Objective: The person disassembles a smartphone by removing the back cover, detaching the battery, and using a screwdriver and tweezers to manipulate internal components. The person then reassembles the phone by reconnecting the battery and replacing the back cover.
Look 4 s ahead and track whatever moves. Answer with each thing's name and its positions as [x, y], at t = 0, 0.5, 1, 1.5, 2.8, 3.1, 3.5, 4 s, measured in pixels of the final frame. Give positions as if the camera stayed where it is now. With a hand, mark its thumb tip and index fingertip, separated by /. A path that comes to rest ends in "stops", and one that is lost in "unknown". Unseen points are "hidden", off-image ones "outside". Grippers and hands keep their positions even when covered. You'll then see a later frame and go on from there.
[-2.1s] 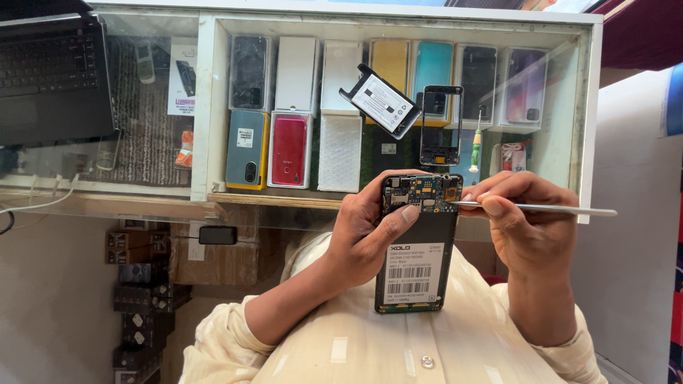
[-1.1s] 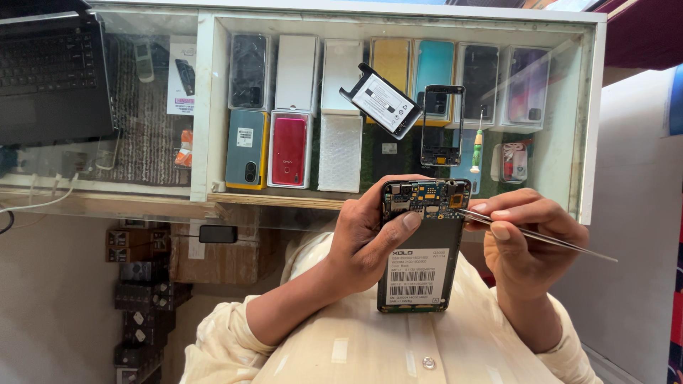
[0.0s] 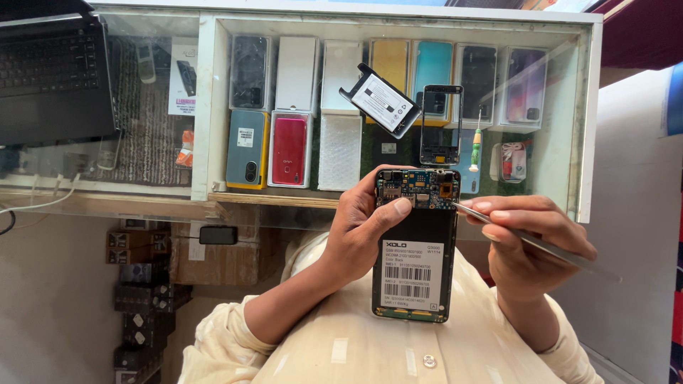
metal tweezers: [537, 242] [529, 248] [521, 238] [530, 222] [525, 225] [525, 225] [526, 228] [531, 236]
right hand: [492, 224]/[501, 214] [483, 224]/[499, 218] [480, 216]/[494, 211] [480, 211]/[487, 210] [488, 214]/[490, 211] [492, 215]/[493, 211] [495, 219]/[496, 208] [490, 221]/[501, 211]

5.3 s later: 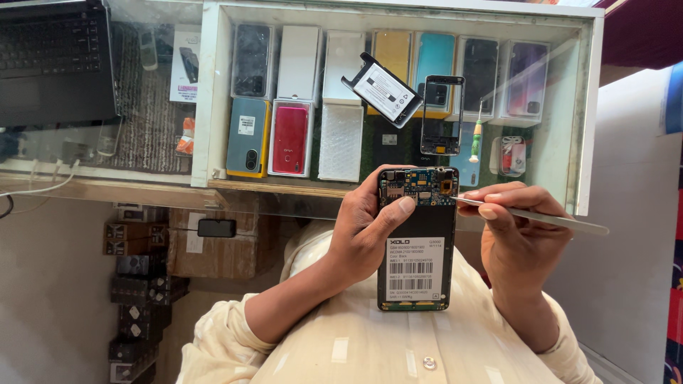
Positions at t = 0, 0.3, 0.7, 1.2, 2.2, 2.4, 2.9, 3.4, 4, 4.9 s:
opened black smartphone: [416, 239] [416, 237] [413, 237] [416, 236] [412, 233] [409, 231] [395, 219] [395, 217] [399, 219] [403, 225]
metal tweezers: [529, 214] [525, 231] [515, 214] [514, 212] [537, 209] [527, 196] [446, 176] [443, 181] [444, 172] [442, 161]
left hand: [408, 200]/[419, 180] [409, 200]/[419, 181] [405, 198]/[414, 182] [406, 193]/[416, 178] [402, 192]/[412, 174] [396, 191]/[406, 170] [378, 181]/[387, 165] [379, 178]/[386, 164] [383, 180]/[391, 167] [391, 183]/[402, 169]
right hand: [489, 206]/[495, 204] [480, 209]/[489, 208] [476, 203]/[483, 203] [478, 204]/[489, 198] [497, 202]/[506, 197] [489, 186]/[500, 178] [429, 173]/[430, 168] [427, 192]/[423, 177] [441, 171]/[435, 162] [424, 169]/[425, 168]

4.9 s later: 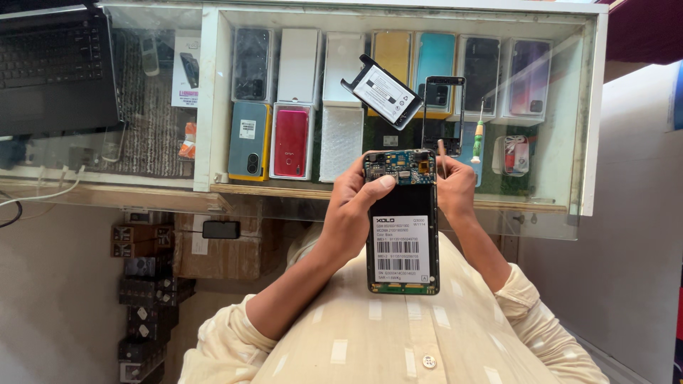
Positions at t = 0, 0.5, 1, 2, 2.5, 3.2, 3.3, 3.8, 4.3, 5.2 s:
opened black smartphone: [402, 222] [404, 225] [407, 227] [409, 231] [404, 230] [401, 238] stops
metal tweezers: [443, 158] [460, 154] [464, 208] [465, 215] [576, 210] [519, 224] [516, 225] [517, 220] [516, 218] [508, 220]
left hand: [389, 180]/[400, 166] [392, 183]/[403, 171] [400, 192]/[408, 171] [405, 198]/[412, 174] [397, 191]/[408, 176] [395, 194]/[408, 181] [395, 194]/[408, 181] [395, 197]/[407, 188] [398, 191]/[411, 187] [396, 189]/[408, 182]
right hand: [425, 166]/[426, 165] [436, 158]/[437, 154] [435, 200]/[441, 185] [440, 195]/[448, 185] [625, 192]/[529, 202] [485, 206]/[484, 201] [480, 211]/[479, 205] [475, 206]/[475, 207] [470, 201]/[472, 199] [468, 197]/[467, 196]

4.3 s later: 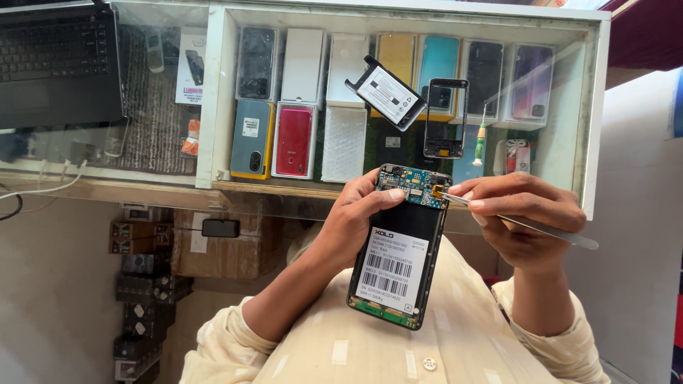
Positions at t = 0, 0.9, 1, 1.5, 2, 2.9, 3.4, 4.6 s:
metal tweezers: [519, 220] [510, 222] [508, 220] [508, 218] [502, 224] [505, 214] [492, 220] [517, 182]
right hand: [473, 203]/[475, 201] [471, 198]/[470, 198] [471, 196]/[468, 196] [467, 200]/[469, 195] [466, 198]/[465, 196] [464, 188]/[468, 186] [456, 193]/[460, 191] [484, 179]/[478, 174]

